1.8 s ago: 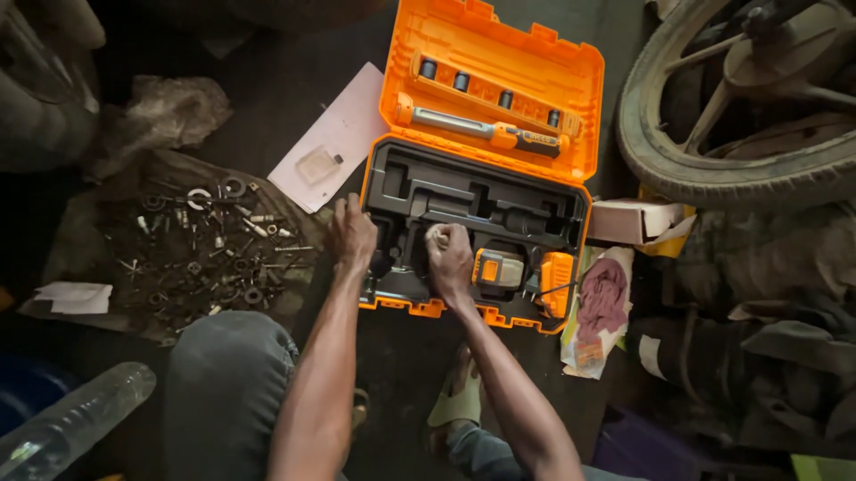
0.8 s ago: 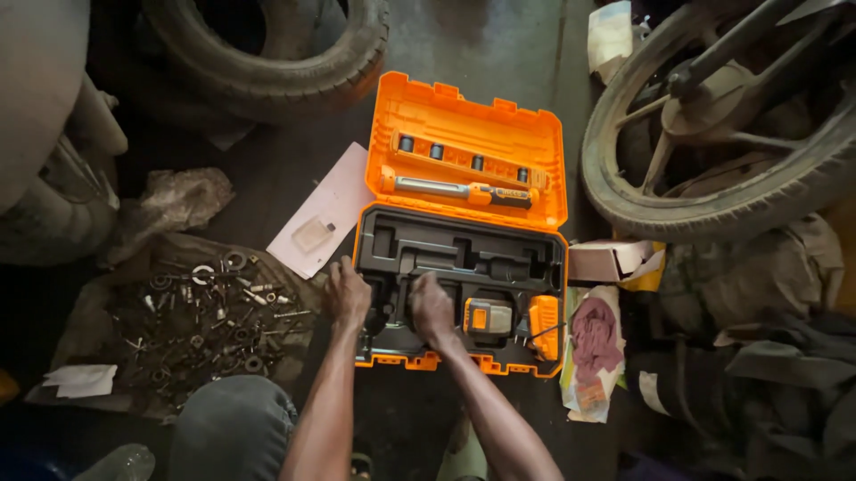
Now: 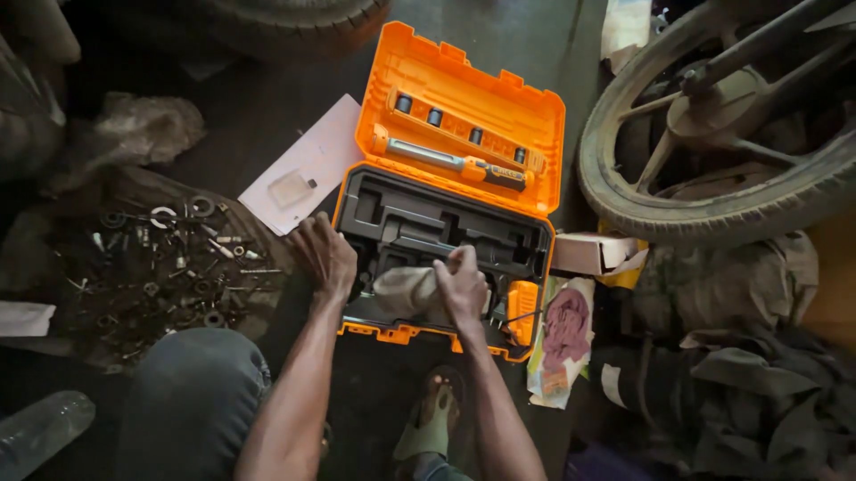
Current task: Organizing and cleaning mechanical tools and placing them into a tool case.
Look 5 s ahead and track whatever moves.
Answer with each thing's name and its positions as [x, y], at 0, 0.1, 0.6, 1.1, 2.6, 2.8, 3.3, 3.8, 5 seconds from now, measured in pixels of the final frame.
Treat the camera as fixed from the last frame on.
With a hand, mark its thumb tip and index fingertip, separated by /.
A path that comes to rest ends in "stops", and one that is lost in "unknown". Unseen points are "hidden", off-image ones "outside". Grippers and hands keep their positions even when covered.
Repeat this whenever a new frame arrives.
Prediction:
beige cleaning rag: [408, 290] [409, 282] [415, 267] [410, 264] [412, 274] [414, 277] [432, 261] [420, 254] [468, 334]
left hand: [340, 232]/[324, 217] [345, 231]/[331, 217] [377, 241]/[374, 235] [378, 261]/[379, 244] [371, 264]/[377, 238] [372, 258]/[375, 235] [407, 256]/[404, 248] [424, 276]/[388, 245] [348, 280]/[344, 269]
right hand: [438, 260]/[455, 256] [444, 259]/[457, 257] [383, 272]/[386, 247] [392, 279]/[391, 261] [440, 252]/[436, 252] [441, 243]/[436, 253] [446, 198]/[441, 199] [447, 200]/[439, 216] [444, 289]/[434, 283]

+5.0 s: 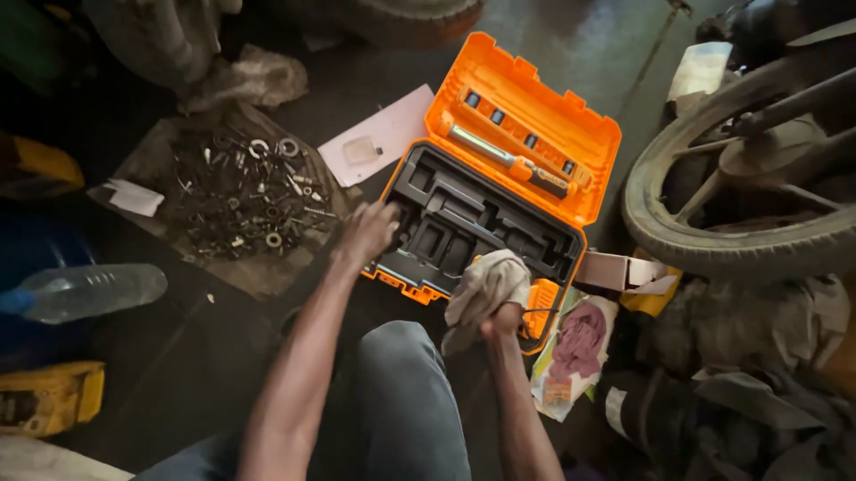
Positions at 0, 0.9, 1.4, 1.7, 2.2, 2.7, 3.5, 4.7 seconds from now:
beige cleaning rag: [484, 291] [414, 243] [417, 233] [414, 228] [405, 235] [392, 234] [397, 224] [397, 248]
left hand: [395, 222]/[394, 214] [379, 275]/[380, 264] [378, 269]/[379, 259] [380, 270]/[379, 259] [380, 272]/[378, 270] [356, 276]/[361, 252] [364, 279]/[354, 253] [357, 292]/[354, 269]
right hand: [473, 246]/[465, 241] [400, 259]/[398, 248] [392, 254]/[402, 232] [403, 251]/[407, 241] [386, 263]/[384, 248] [369, 257]/[356, 244] [378, 236]/[380, 231] [366, 271]/[362, 259]

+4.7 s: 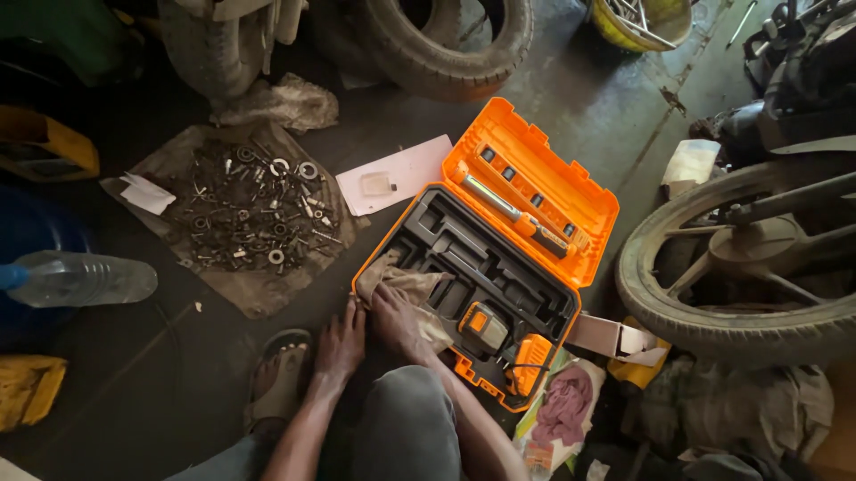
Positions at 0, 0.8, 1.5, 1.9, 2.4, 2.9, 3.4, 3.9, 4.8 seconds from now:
beige cleaning rag: [405, 290] [406, 290] [457, 311] [430, 319] [438, 306] [431, 310] stops
left hand: [356, 327]/[357, 304] [361, 331]/[356, 302] [366, 330]/[356, 299] [386, 334]/[395, 318] [390, 329]/[394, 321] [387, 323]/[388, 319] stops
right hand: [371, 308]/[369, 296] [383, 309]/[383, 288] [475, 321]/[480, 302] [415, 339]/[418, 317] [406, 327]/[426, 299] [406, 316]/[419, 292] [413, 322]/[416, 303] [415, 316]/[416, 298] [414, 317]/[416, 292]

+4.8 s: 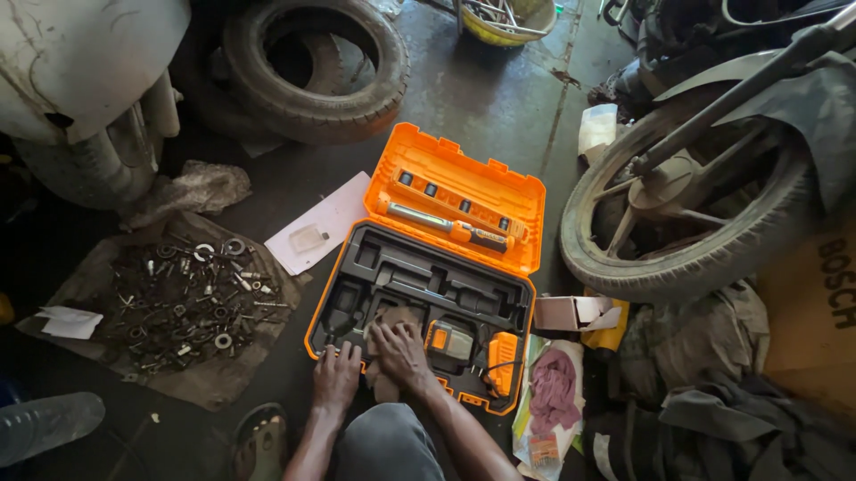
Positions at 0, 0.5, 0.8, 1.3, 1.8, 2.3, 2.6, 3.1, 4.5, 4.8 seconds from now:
beige cleaning rag: [395, 337] [394, 342] [394, 340] [407, 355] [461, 378] [419, 335] [416, 326] [415, 329] [425, 358] [421, 346]
right hand: [378, 349]/[374, 324] [380, 345]/[376, 322] [380, 346]/[377, 320] [405, 379]/[405, 367] [475, 398]/[485, 385] [379, 326]/[413, 300] [377, 333]/[410, 299] [389, 348]/[411, 319] [404, 328]/[409, 319] [406, 332]/[409, 319]

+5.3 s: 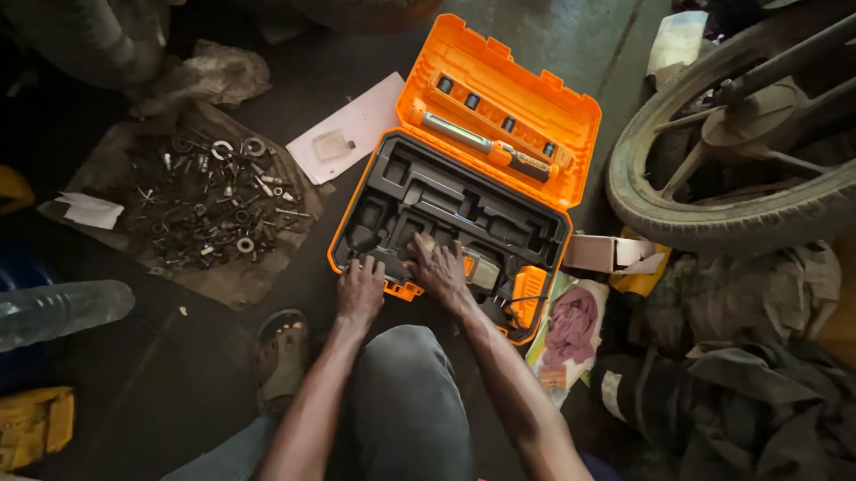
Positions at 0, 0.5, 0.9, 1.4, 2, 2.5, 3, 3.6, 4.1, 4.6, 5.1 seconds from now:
beige cleaning rag: [428, 251] [427, 258] [428, 249] [427, 264] [464, 314] [412, 281] [456, 327] [413, 282] [404, 273] [404, 269] [399, 261]
left hand: [374, 283]/[377, 272] [376, 279]/[378, 273] [376, 277]/[377, 271] [377, 273]/[380, 265] [375, 281]/[383, 264] [370, 278]/[371, 276] [373, 280]/[374, 277] [368, 287]/[371, 270] [345, 286]/[338, 264] stops
right hand: [405, 264]/[418, 233] [413, 258]/[425, 237] [414, 252]/[425, 234] [415, 289]/[418, 261] [469, 326]/[467, 303] [397, 294]/[387, 271] [473, 319]/[472, 299] [410, 296]/[394, 275] [370, 286]/[349, 262] [386, 275]/[378, 254] [366, 251]/[361, 236]

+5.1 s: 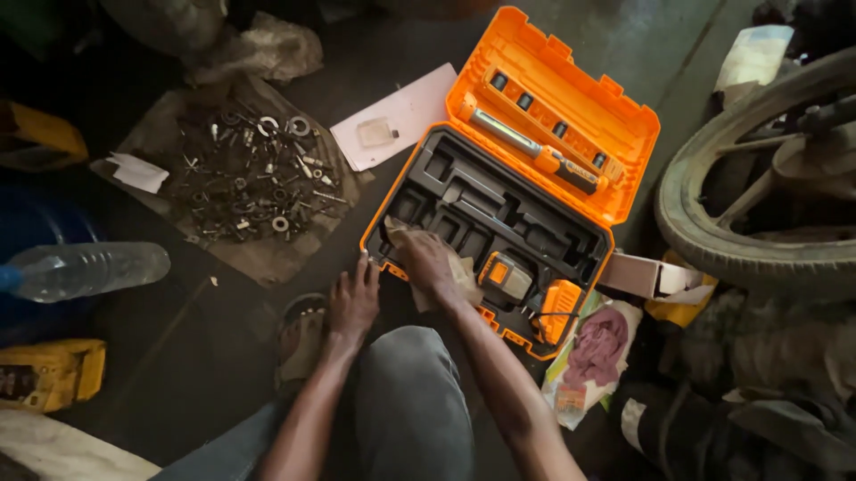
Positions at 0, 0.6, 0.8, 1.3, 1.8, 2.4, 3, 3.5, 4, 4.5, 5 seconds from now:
beige cleaning rag: [431, 262] [439, 280] [437, 282] [430, 268] [438, 302] [451, 293] [451, 296] [457, 290] [452, 310] [438, 325] [417, 335]
left hand: [372, 282]/[369, 261] [368, 284]/[374, 262] [367, 285]/[373, 262] [368, 287]/[372, 263] [368, 290]/[371, 266] [379, 290]/[385, 257] [388, 271]/[399, 257] [408, 269]/[409, 265] [407, 275]/[407, 274] [399, 286]/[410, 269] [404, 292]/[405, 269]
right hand: [399, 248]/[395, 233] [417, 301]/[413, 268] [415, 305]/[406, 275] [395, 255]/[399, 231] [434, 308]/[434, 291] [439, 315]/[432, 294] [448, 304]/[445, 299] [485, 268]/[477, 264] [462, 294]/[453, 302] [419, 338]/[418, 332] [436, 324]/[443, 318]

